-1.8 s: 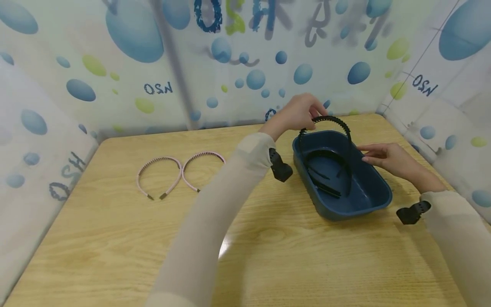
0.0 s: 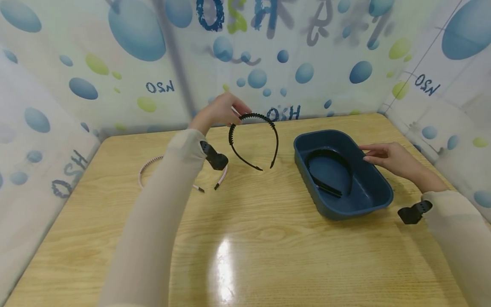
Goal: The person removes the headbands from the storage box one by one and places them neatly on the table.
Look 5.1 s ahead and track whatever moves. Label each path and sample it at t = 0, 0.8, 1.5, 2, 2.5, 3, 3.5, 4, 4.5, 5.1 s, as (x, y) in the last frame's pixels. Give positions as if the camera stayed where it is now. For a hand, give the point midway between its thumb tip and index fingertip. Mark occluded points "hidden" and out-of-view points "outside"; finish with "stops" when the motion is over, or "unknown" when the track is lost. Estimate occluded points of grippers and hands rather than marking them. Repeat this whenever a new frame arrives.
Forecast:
thick black ridged headband: (254, 140) (252, 159) (251, 164) stops
left hand: (242, 118) (241, 139) (241, 144) (239, 145) (239, 148) (240, 149) (246, 143) (264, 135) (283, 135) (301, 138)

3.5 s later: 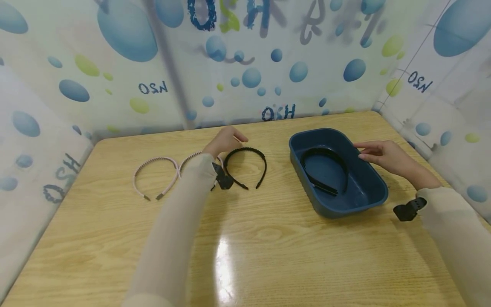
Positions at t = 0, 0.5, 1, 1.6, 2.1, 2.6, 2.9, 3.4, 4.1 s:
left hand: (241, 143) (259, 135) (278, 134) (296, 137) (310, 139) (318, 142) (320, 145) (326, 146) (319, 148)

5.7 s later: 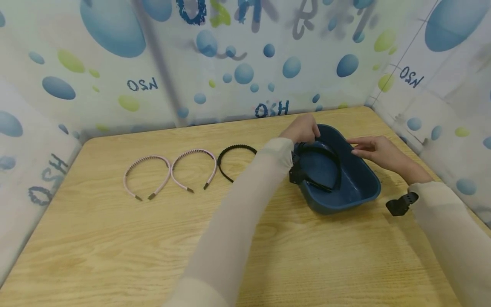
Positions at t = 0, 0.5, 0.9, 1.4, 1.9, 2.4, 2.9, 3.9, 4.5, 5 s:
thin dark toothed headband: (318, 163) (319, 157) (320, 153) (314, 148) (290, 151) (266, 154) (248, 161) (204, 170) (178, 179) (164, 191)
left hand: (312, 138) (312, 134) (313, 124) (306, 119) (283, 123) (260, 128) (240, 137) (194, 146) (167, 154) (155, 164)

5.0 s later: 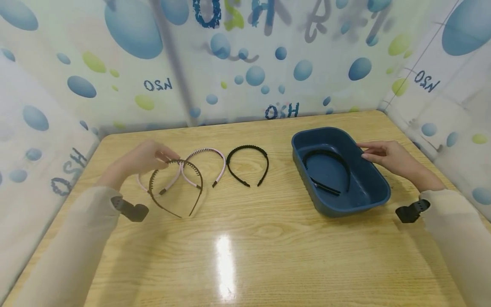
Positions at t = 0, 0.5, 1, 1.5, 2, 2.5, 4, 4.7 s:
thin dark toothed headband: (176, 187) (162, 201) (148, 214) (147, 219) (145, 222) stops
left hand: (168, 161) (156, 176) (143, 189) (141, 194) (142, 197) (142, 199) (168, 184) (201, 176)

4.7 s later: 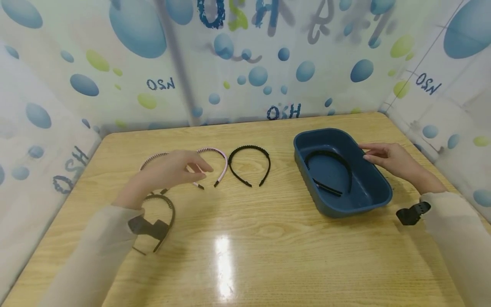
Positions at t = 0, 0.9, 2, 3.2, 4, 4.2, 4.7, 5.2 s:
left hand: (204, 175) (264, 154) (311, 144) (320, 149) (316, 146) stops

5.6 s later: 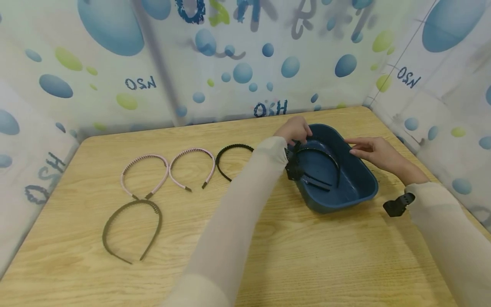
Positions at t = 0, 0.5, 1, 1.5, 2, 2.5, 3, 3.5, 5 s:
thin black toothed headband: (317, 162) (315, 158) (312, 155) (304, 154) (291, 159) (278, 165) (266, 172) (244, 175) (193, 209)
left hand: (306, 138) (304, 132) (301, 128) (294, 129) (284, 132) (271, 138) (260, 144) (237, 148) (187, 181)

